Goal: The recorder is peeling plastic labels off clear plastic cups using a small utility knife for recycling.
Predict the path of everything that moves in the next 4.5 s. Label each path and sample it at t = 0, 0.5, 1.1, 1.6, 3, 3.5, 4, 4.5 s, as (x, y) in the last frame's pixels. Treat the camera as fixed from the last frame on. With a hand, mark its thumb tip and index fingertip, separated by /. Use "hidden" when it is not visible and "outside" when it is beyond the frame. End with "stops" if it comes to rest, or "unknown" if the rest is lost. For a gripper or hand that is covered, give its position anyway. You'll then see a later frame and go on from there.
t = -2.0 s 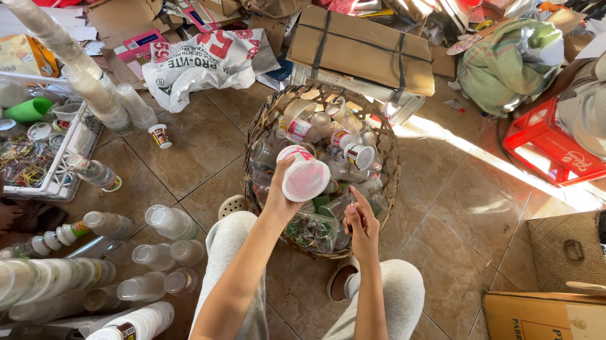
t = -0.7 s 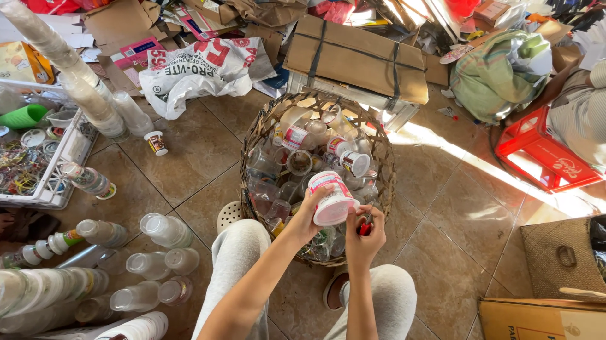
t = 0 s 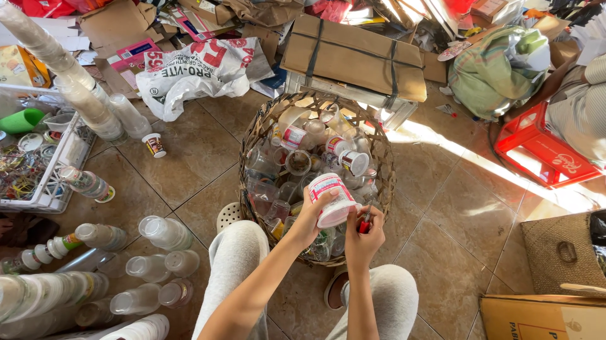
red utility knife: (364, 224) (360, 223) (362, 226) (361, 226) (353, 236) stops
left hand: (335, 189)/(323, 183) (323, 183)/(315, 181) (327, 185)/(322, 184) (325, 183)/(325, 187) (321, 179)/(329, 194) (315, 176)/(327, 203) (320, 180)/(321, 201) (319, 184)/(323, 194)
right hand: (354, 205)/(361, 211) (345, 212)/(352, 213) (345, 215)/(352, 217) (341, 218)/(350, 214) (346, 210)/(346, 208) (344, 209)/(345, 209) (341, 208)/(342, 211) (337, 208)/(341, 214)

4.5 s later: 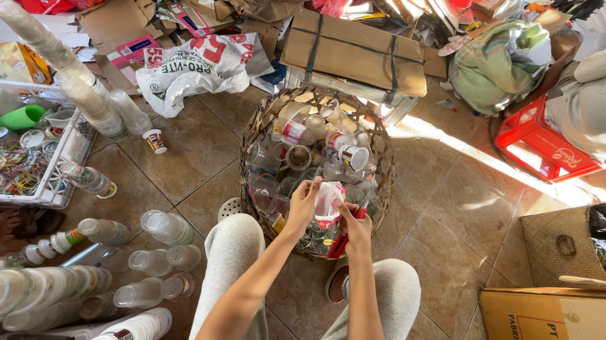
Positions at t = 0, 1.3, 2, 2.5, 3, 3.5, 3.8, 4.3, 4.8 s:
red utility knife: (350, 228) (352, 218) (349, 210) (362, 212) (361, 211) (378, 210) (380, 203) (372, 203) (369, 200)
left hand: (320, 179)/(324, 189) (340, 201)/(333, 180) (329, 204)/(334, 175) (319, 201)/(324, 167) (315, 200)/(322, 165) (312, 202)/(322, 162) (312, 204)/(324, 166) (315, 211)/(331, 177) (316, 207)/(331, 181)
right hand: (337, 202)/(342, 208) (338, 202)/(341, 196) (329, 202)/(342, 192) (346, 207)/(360, 197) (347, 206)/(366, 191) (355, 210)/(384, 185) (356, 210)/(377, 177) (354, 212)/(355, 183) (350, 210)/(353, 181)

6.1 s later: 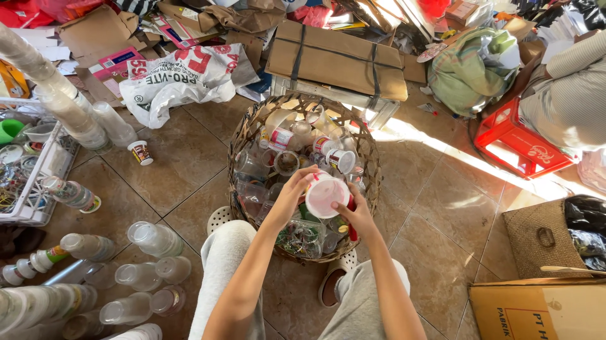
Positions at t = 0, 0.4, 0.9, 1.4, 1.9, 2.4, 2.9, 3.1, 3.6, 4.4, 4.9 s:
plastic cup with pink and white label: (326, 195) (320, 191) (306, 187) (307, 186) (302, 187) (305, 186) (303, 189) (302, 189) (301, 188) (310, 188) (315, 185)
red utility knife: (351, 210) (343, 203) (334, 202) (325, 204) (334, 199) (328, 208) (328, 203) (326, 204) (327, 200) (345, 197) (342, 204)
left hand: (315, 178)/(318, 170) (317, 180)/(308, 178) (312, 173)/(298, 178) (308, 177)/(297, 178) (317, 184)/(292, 178) (315, 183)/(290, 180) (315, 185)/(290, 184) (313, 184)/(292, 184) (312, 183)/(289, 184) (326, 190)/(291, 180) (324, 189)/(301, 175)
right hand: (332, 203)/(338, 180) (319, 204)/(333, 175) (329, 199)/(332, 183) (312, 197)/(311, 189) (325, 192)/(321, 193) (318, 200)/(315, 199) (319, 195)/(317, 200) (319, 193)/(317, 196) (318, 190)/(314, 195) (341, 186)/(333, 195) (345, 198)/(338, 202)

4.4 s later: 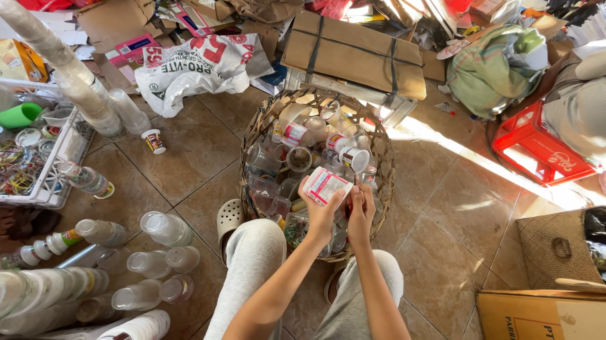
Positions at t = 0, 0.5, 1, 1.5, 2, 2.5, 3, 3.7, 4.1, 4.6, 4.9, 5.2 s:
red utility knife: (362, 197) (359, 205) (358, 214) (355, 212) (356, 209) (360, 204) (357, 210) (364, 201) (359, 206) (352, 206) (357, 201) (351, 203)
left hand: (343, 190)/(307, 177) (342, 189)/(318, 173) (342, 184)/(333, 177) (330, 179)/(317, 181) (344, 190)/(317, 179) (344, 190)/(311, 177) (347, 190)/(311, 178) (345, 189)/(309, 181) (349, 191)/(312, 185) (342, 188)/(309, 188) (343, 190)/(309, 184) (339, 184)/(305, 181)
right hand: (358, 186)/(350, 195) (362, 199)/(355, 203) (348, 204)/(348, 194) (346, 203)/(342, 197) (347, 201)/(343, 197) (353, 200)/(346, 198) (353, 202)/(347, 199) (357, 194)/(350, 195) (355, 196)/(348, 194) (346, 197)/(340, 196) (351, 195)/(344, 193) (344, 197)/(337, 196)

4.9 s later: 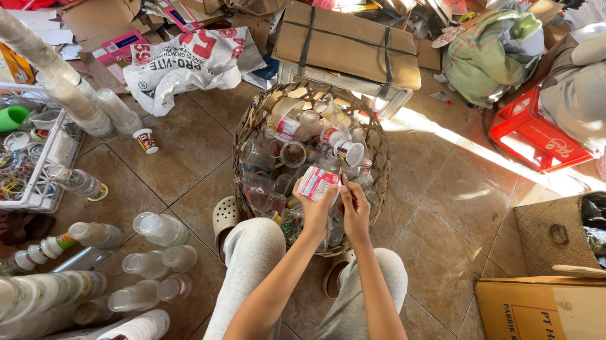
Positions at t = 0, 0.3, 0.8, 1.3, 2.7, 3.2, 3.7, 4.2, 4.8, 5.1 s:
plastic cup with pink and white label: (318, 185) (313, 180) (291, 172) (241, 166) (300, 171) (302, 175) (297, 180) (306, 194) (309, 200) (305, 204)
red utility knife: (349, 195) (344, 196) (352, 196) (334, 214) (332, 207) (351, 192) (342, 243) (334, 253) stops
left hand: (335, 184)/(301, 178) (331, 178)/(297, 175) (309, 170)/(267, 165) (252, 157)/(226, 163) (292, 162)/(286, 161) (296, 163)/(287, 167) (279, 174)/(300, 168) (290, 200)/(311, 192) (284, 200)/(314, 193) (281, 202)/(313, 194)
right hand: (344, 189)/(337, 187) (336, 191)/(329, 189) (348, 188)/(341, 192) (324, 211)/(325, 220) (317, 202)/(333, 199) (347, 190)/(346, 184) (327, 235)/(329, 236) (319, 248)/(324, 248) stops

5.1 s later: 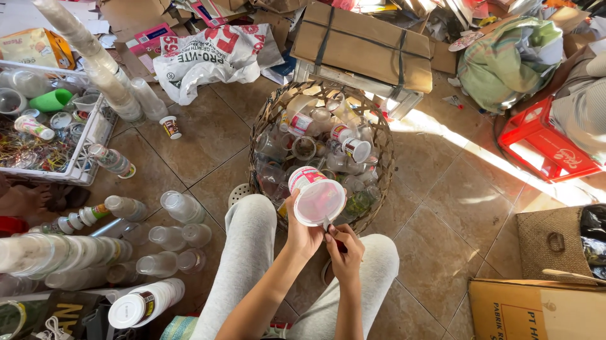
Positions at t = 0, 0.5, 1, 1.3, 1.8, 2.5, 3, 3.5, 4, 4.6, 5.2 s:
plastic cup with pink and white label: (315, 195) (317, 197) (316, 199) (311, 198) (318, 208) (325, 211) (332, 212) (329, 215) stops
red utility knife: (338, 244) (339, 242) (340, 240) (340, 247) (355, 239) (385, 243) (342, 243) (358, 241) (352, 236) stops
left hand: (294, 192)/(323, 187) (297, 197)/(328, 195) (299, 199)/(329, 195) (289, 198)/(320, 192) (296, 204)/(324, 196) (312, 204)/(331, 201) (333, 214)/(324, 204) (339, 218)/(322, 209) (335, 216)/(317, 208) stops
right hand: (326, 235)/(330, 236) (327, 233)/(331, 234) (330, 230)/(333, 228) (326, 238)/(329, 237) (342, 229)/(343, 231) (372, 232)/(373, 233) (332, 238)/(338, 238) (339, 233)/(343, 236) (336, 229)/(339, 232) stops

